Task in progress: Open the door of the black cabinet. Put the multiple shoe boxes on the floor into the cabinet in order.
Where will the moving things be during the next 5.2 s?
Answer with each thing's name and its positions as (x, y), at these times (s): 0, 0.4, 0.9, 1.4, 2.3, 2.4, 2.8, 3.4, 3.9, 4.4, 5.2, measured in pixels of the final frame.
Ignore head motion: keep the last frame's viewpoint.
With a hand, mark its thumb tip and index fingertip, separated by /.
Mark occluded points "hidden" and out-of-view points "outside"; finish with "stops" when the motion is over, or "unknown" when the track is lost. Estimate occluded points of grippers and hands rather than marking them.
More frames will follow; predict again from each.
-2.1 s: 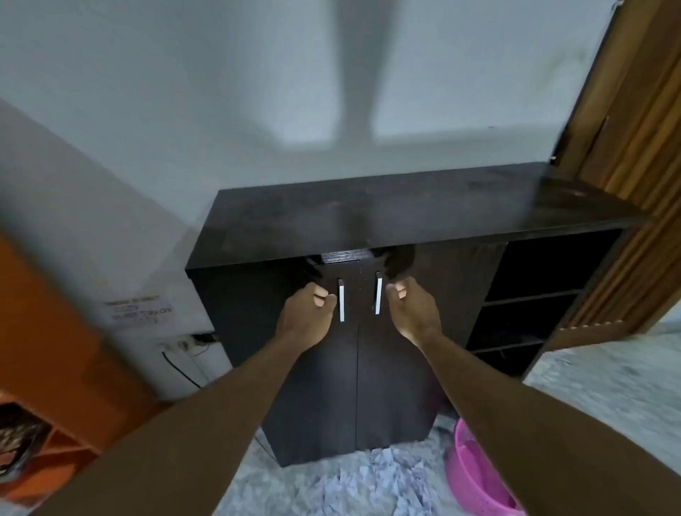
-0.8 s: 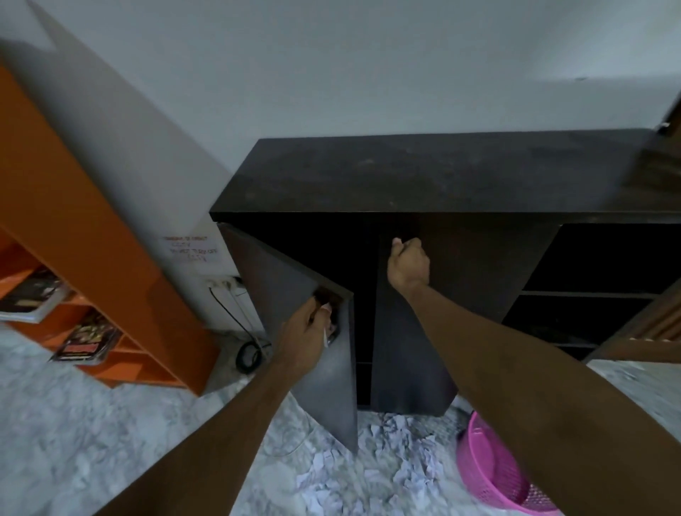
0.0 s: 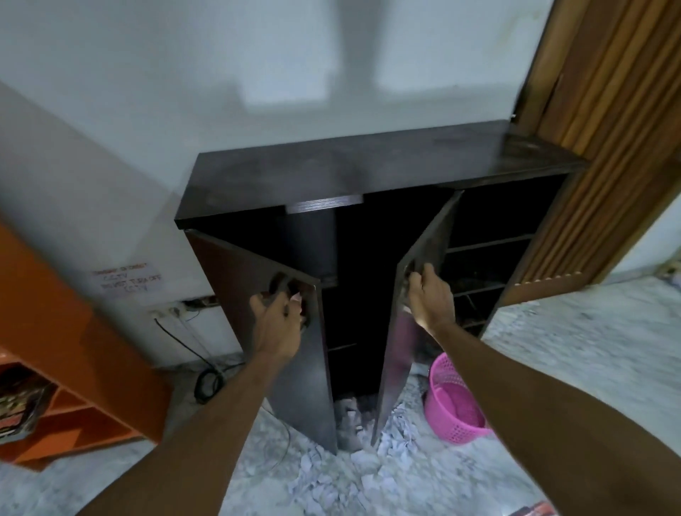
black cabinet left door: (279, 335) (263, 351) (223, 360) (275, 441) stops
black cabinet right door: (413, 314) (450, 341) (480, 346) (443, 317) stops
black Foamies shoe box: hidden hidden hidden outside outside outside outside outside (359, 467) (327, 403) (313, 396)
left hand: (294, 297)/(291, 314) (239, 335)/(243, 350) (162, 418)/(144, 408) (349, 443)/(356, 432) outside outside outside outside (357, 424)/(358, 420) (307, 394)/(310, 397) (295, 396)/(288, 400)
right hand: (416, 274)/(418, 284) (478, 295)/(498, 298) (525, 330)/(535, 331) (547, 441)/(541, 438) outside outside outside outside (407, 491)/(416, 484) (364, 397)/(368, 389) (350, 389)/(354, 387)

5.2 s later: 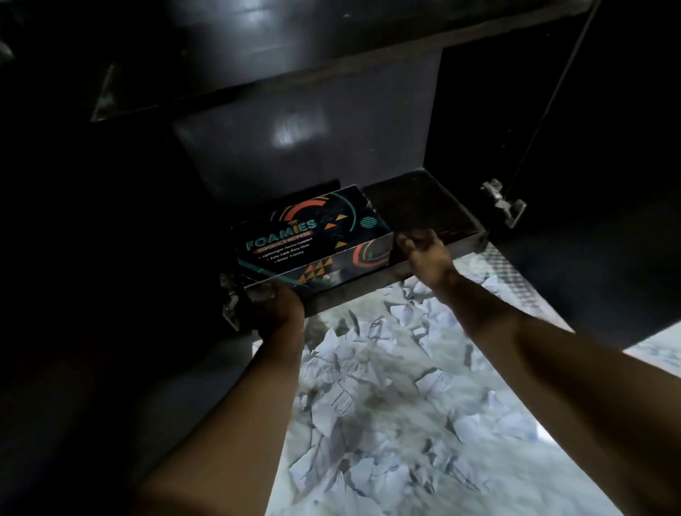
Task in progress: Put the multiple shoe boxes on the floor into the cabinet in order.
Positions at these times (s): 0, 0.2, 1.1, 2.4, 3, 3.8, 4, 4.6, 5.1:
black Foamies shoe box: (314, 243) (353, 260) stops
tan cardboard shoe box: hidden hidden outside (311, 206) (329, 237) stops
black Onitsuka Tiger shoe box: hidden hidden outside hidden hidden outside outside outside (337, 173)
left hand: (272, 278)/(261, 294) (398, 285)/(396, 301) outside (253, 237)/(224, 250) (408, 264)/(399, 263) outside outside (571, 339)/(549, 304) (249, 198)/(232, 205)
right hand: (401, 240)/(405, 240) (483, 277)/(471, 266) unknown

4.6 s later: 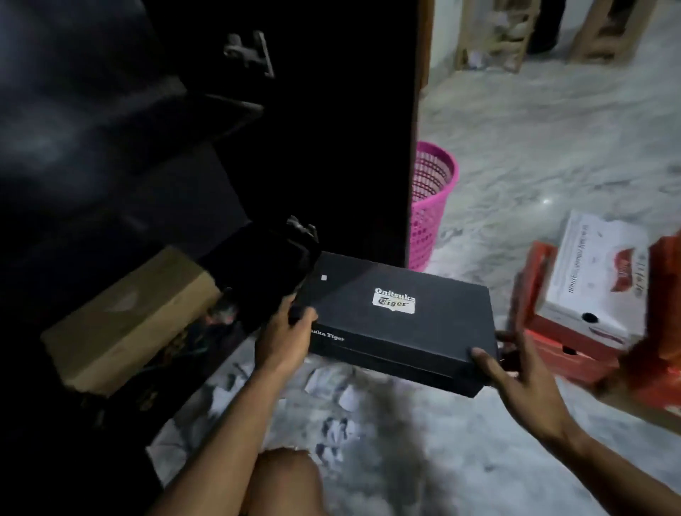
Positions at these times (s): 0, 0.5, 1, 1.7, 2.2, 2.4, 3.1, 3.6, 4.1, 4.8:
black Onitsuka Tiger shoe box: (396, 319) (152, 266) (105, 281) hidden hidden hidden (111, 290) stops
white Skechers Arch Fit shoe box: (594, 282) (594, 282) (594, 282) (594, 282) (575, 278) (531, 299) (352, 349) (269, 285) (248, 256) (263, 254)
left hand: (313, 311)/(309, 295) (55, 326)/(44, 337) (66, 345)/(30, 380) (464, 297)/(466, 298) (541, 282)/(529, 289) (493, 309)/(487, 308) (298, 377)/(301, 373) (249, 315)/(250, 320) (247, 273)/(259, 289) (357, 308)/(366, 306)
right hand: (475, 353)/(487, 341) (210, 235)/(216, 217) (185, 245)/(195, 240) (543, 280)/(547, 278) (560, 313)/(612, 312) (570, 295)/(605, 313) (393, 328)/(413, 316) (292, 285)/(297, 289) (273, 251)/(288, 264) (392, 305)/(388, 307)

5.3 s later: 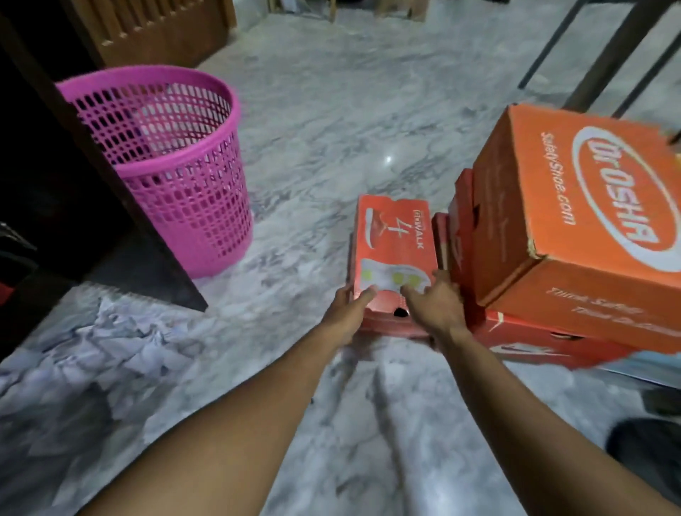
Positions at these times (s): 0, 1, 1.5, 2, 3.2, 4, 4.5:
red GoWalk 4 shoe box: (396, 261) (331, 312) outside outside outside stops
orange Dr.OSHA shoe box: (585, 223) (585, 223) (585, 223) (585, 223) (585, 223) (611, 211) (525, 231)
left hand: (378, 283)/(360, 286) (257, 327)/(263, 334) outside/(24, 448) outside outside (588, 213)/(537, 247) (433, 247)/(427, 263)
right hand: (398, 284)/(425, 278) (387, 273)/(415, 284) (117, 339)/(181, 317) outside (48, 263)/(13, 270) outside outside/(680, 235)

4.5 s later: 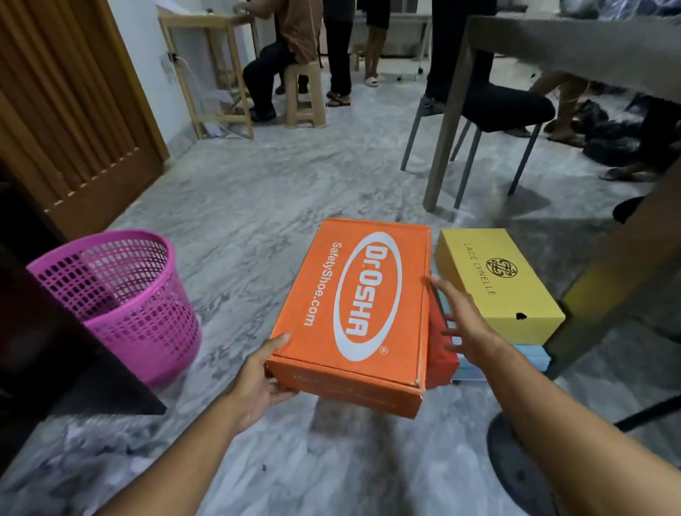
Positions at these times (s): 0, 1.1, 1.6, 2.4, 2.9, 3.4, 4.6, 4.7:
red Nike shoe box: (439, 351) (439, 351) (439, 351) (439, 351) (439, 351) (439, 351) (161, 425) outside
right hand: (426, 277)/(435, 293) outside unknown

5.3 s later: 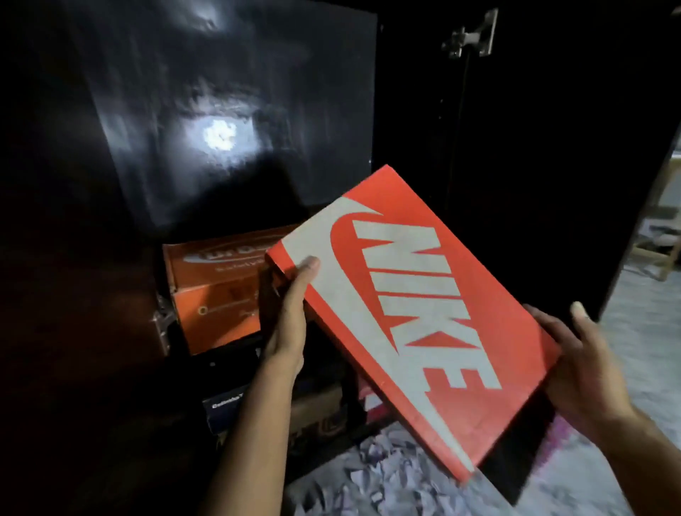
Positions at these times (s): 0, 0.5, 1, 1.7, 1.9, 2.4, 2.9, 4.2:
red Nike shoe box: (410, 314) (282, 186) (248, 225) hidden hidden hidden hidden (261, 231)
brown and red Skechers Performance shoe box: outside outside outside outside outside outside outside (527, 438)
left hand: (320, 260)/(311, 255) (210, 201)/(189, 231) (218, 246)/(163, 252) (603, 436)/(606, 423) outside outside outside (407, 340)/(412, 333)
right hand: (570, 305)/(517, 305) (379, 199)/(385, 197) (327, 208)/(339, 211) outside outside outside outside (612, 388)/(564, 379)

